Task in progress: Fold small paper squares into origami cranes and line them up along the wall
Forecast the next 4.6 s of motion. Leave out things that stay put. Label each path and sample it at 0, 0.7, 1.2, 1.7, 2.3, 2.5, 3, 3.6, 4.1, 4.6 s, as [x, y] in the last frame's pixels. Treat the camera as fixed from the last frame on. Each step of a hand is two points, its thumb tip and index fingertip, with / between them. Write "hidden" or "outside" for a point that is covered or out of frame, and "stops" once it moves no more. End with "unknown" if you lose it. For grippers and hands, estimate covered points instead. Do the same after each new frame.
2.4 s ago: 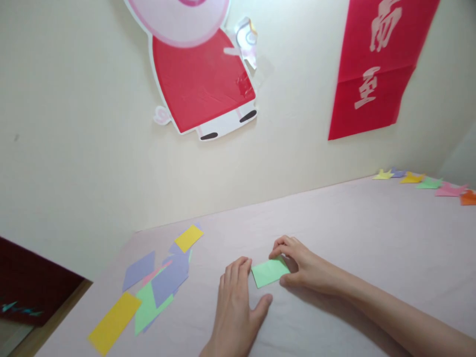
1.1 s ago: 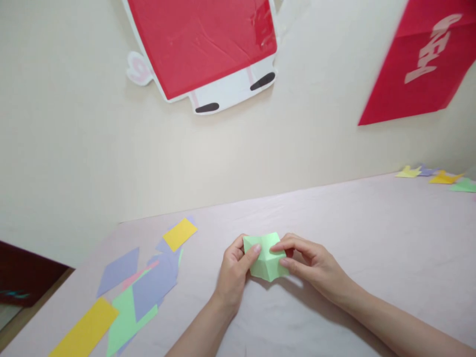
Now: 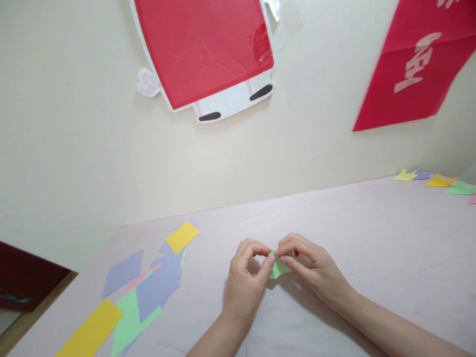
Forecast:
small green origami paper: [278, 265] [272, 263] [273, 264] [274, 245] [283, 247] [280, 252] [277, 264] [274, 269] [273, 262] [280, 260]
left hand: [272, 255]/[271, 259] [268, 252]/[268, 259] [269, 252]/[267, 258] [275, 256]/[279, 265] [272, 257]/[276, 263] [272, 258]/[278, 260] [271, 256]/[276, 262] [267, 254]/[268, 263] [276, 255]/[276, 263] [281, 262]/[280, 272]
right hand: [280, 254]/[277, 261] [277, 259]/[277, 259] [279, 254]/[280, 262] [282, 259]/[281, 259] [284, 254]/[280, 250] [284, 254]/[280, 256] [280, 259]/[279, 263] [276, 261]/[279, 270] [277, 254]/[281, 265] [282, 247]/[284, 254]

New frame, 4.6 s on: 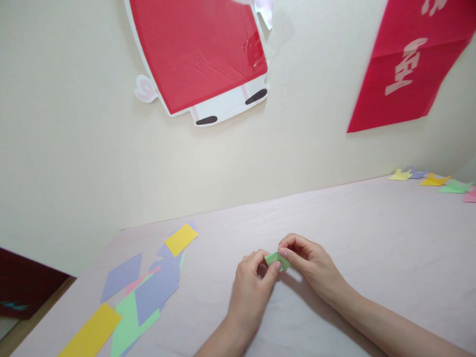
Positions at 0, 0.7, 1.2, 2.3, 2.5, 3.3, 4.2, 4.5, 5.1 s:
small green origami paper: [277, 261] [285, 263] [272, 254] [270, 264] [265, 261] [276, 270] [281, 288] stops
left hand: [278, 262]/[278, 273] [281, 264]/[279, 279] [270, 256]/[269, 271] [270, 252]/[272, 263] [262, 247]/[262, 259] [265, 287]/[280, 273] [280, 315]/[285, 308] [278, 315]/[283, 311] [275, 319]/[283, 317]
right hand: [279, 248]/[282, 255] [278, 251]/[283, 260] [277, 245]/[281, 257] [271, 258]/[279, 270] [272, 261]/[277, 269] [289, 263]/[282, 275] [287, 285]/[290, 294] [288, 283]/[294, 292] [280, 278]/[286, 283]

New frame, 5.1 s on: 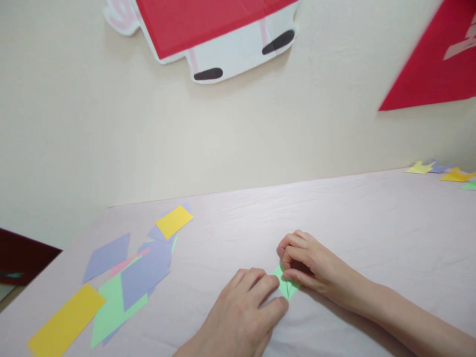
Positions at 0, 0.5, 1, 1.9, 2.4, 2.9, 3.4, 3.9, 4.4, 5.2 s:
small green origami paper: [285, 283] [283, 282] [283, 281] [284, 280] [286, 277] [287, 280] [286, 282] [271, 281] stops
left hand: [275, 313]/[285, 312] [278, 312]/[290, 301] [279, 311]/[289, 302] [282, 311]/[290, 302] [275, 312]/[293, 301] [275, 316]/[296, 301] [273, 328]/[295, 313] [265, 296]/[272, 282] [266, 304]/[270, 297] [263, 288]/[265, 297]
right hand: [282, 269]/[289, 276] [283, 270]/[287, 275] [283, 269]/[288, 275] [289, 269]/[292, 273] [300, 281]/[291, 267] [303, 263]/[288, 257] [299, 288]/[282, 263] [286, 284]/[278, 286] [280, 275]/[274, 285] [279, 288]/[276, 295]

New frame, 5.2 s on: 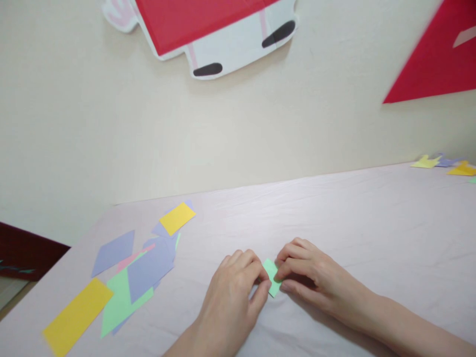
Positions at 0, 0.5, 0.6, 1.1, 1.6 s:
left hand: [265, 282]/[267, 291] [270, 296]/[271, 289] [270, 292]/[270, 291] [264, 277]/[265, 284] [262, 278]/[265, 285]
right hand: [281, 282]/[278, 289] [282, 280]/[279, 286] [281, 281]/[279, 286] [282, 273]/[284, 281] [281, 272]/[281, 280]

